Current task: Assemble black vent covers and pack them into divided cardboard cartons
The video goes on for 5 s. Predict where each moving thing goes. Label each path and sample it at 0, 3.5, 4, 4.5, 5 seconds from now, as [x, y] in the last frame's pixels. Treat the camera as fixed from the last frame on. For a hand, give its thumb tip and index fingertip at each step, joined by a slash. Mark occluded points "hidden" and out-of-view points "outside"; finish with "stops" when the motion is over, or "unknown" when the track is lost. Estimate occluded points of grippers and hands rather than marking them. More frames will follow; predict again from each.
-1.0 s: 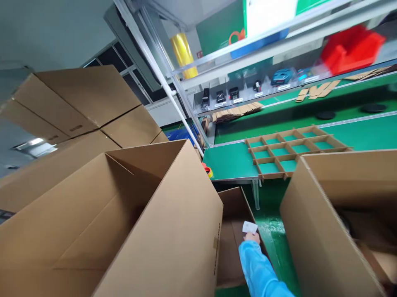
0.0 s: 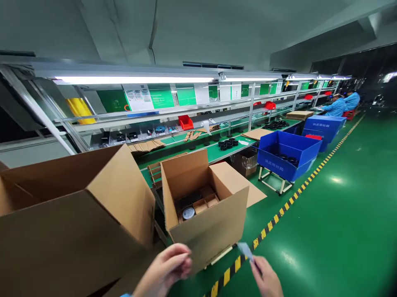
round black vent cover: hidden [188, 145] [188, 145] [211, 133] [222, 128]
left hand: [188, 253]/[187, 252] [191, 148]/[192, 150] [188, 148]/[188, 149] [211, 137]/[209, 140] [218, 132]/[219, 134]

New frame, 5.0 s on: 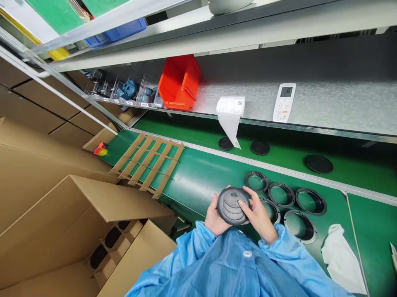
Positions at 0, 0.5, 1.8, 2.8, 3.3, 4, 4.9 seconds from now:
round black vent cover: [234, 205] [241, 213] [225, 188] [193, 170] stops
round black vent cover: [226, 144] [226, 144] [226, 144] [217, 142] [206, 173] [237, 199] [245, 181]
black mounting ring: [256, 181] [256, 181] [256, 181] [256, 181] [256, 181] [256, 181] [244, 184]
left hand: [216, 193]/[231, 189] [225, 198]/[235, 192] [219, 186]/[219, 186] [194, 176]/[191, 184] [194, 167]/[210, 167] [216, 185]/[240, 189] [211, 193]/[214, 197]
right hand: [240, 203]/[243, 189] [251, 205]/[239, 203] [222, 199]/[227, 179] [218, 141]/[220, 145] [214, 177]/[214, 181] [247, 203]/[240, 190] [235, 187]/[244, 171]

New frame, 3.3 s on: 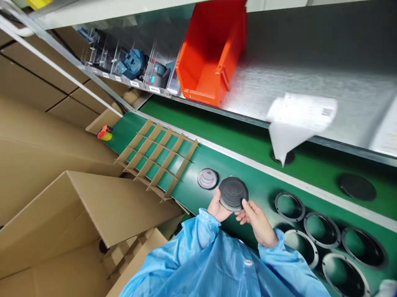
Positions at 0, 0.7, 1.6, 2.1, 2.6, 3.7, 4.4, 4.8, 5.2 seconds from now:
round black vent cover: [233, 194] [279, 246] [272, 198] [249, 194] [236, 184] stops
round black vent cover: [285, 156] [285, 156] [285, 156] [285, 156] hidden [277, 245] [285, 233] [259, 218] [256, 214]
black mounting ring: [290, 206] [290, 206] [271, 202] hidden hidden hidden hidden hidden hidden
black mounting ring: [301, 248] [301, 248] [301, 248] [301, 248] hidden hidden [288, 241] hidden hidden
left hand: [218, 185]/[236, 183] [253, 222]/[280, 227] [232, 212]/[235, 215] [236, 205]/[236, 204] [232, 200]/[236, 191] [279, 241]/[296, 244] [279, 229]/[279, 235] [249, 216]/[250, 221] [262, 236]/[266, 225]
right hand: [244, 202]/[242, 204] [301, 265]/[285, 234] [259, 204]/[273, 187] [249, 184]/[249, 177] [273, 153]/[275, 159] [345, 278]/[302, 253] [283, 248]/[300, 229] [262, 226]/[273, 209] [304, 187]/[299, 185]

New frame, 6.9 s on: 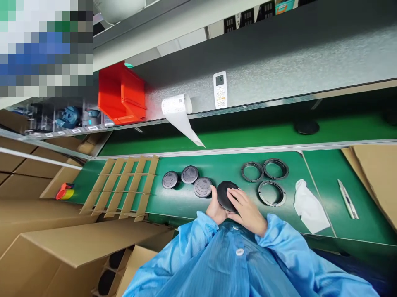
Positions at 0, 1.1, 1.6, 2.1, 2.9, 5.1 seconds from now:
round black vent cover: [228, 196] [233, 179] [220, 174] [212, 171] [216, 173] [216, 173]
round black vent cover: [306, 127] [306, 127] [306, 127] [277, 126] [224, 186] hidden
left hand: [213, 187]/[234, 187] [209, 193]/[210, 195] [223, 187]/[228, 175] [223, 169]/[222, 167] [211, 177]/[226, 179] [173, 244]/[175, 239]
right hand: [230, 211]/[227, 191] [220, 175]/[222, 163] unknown

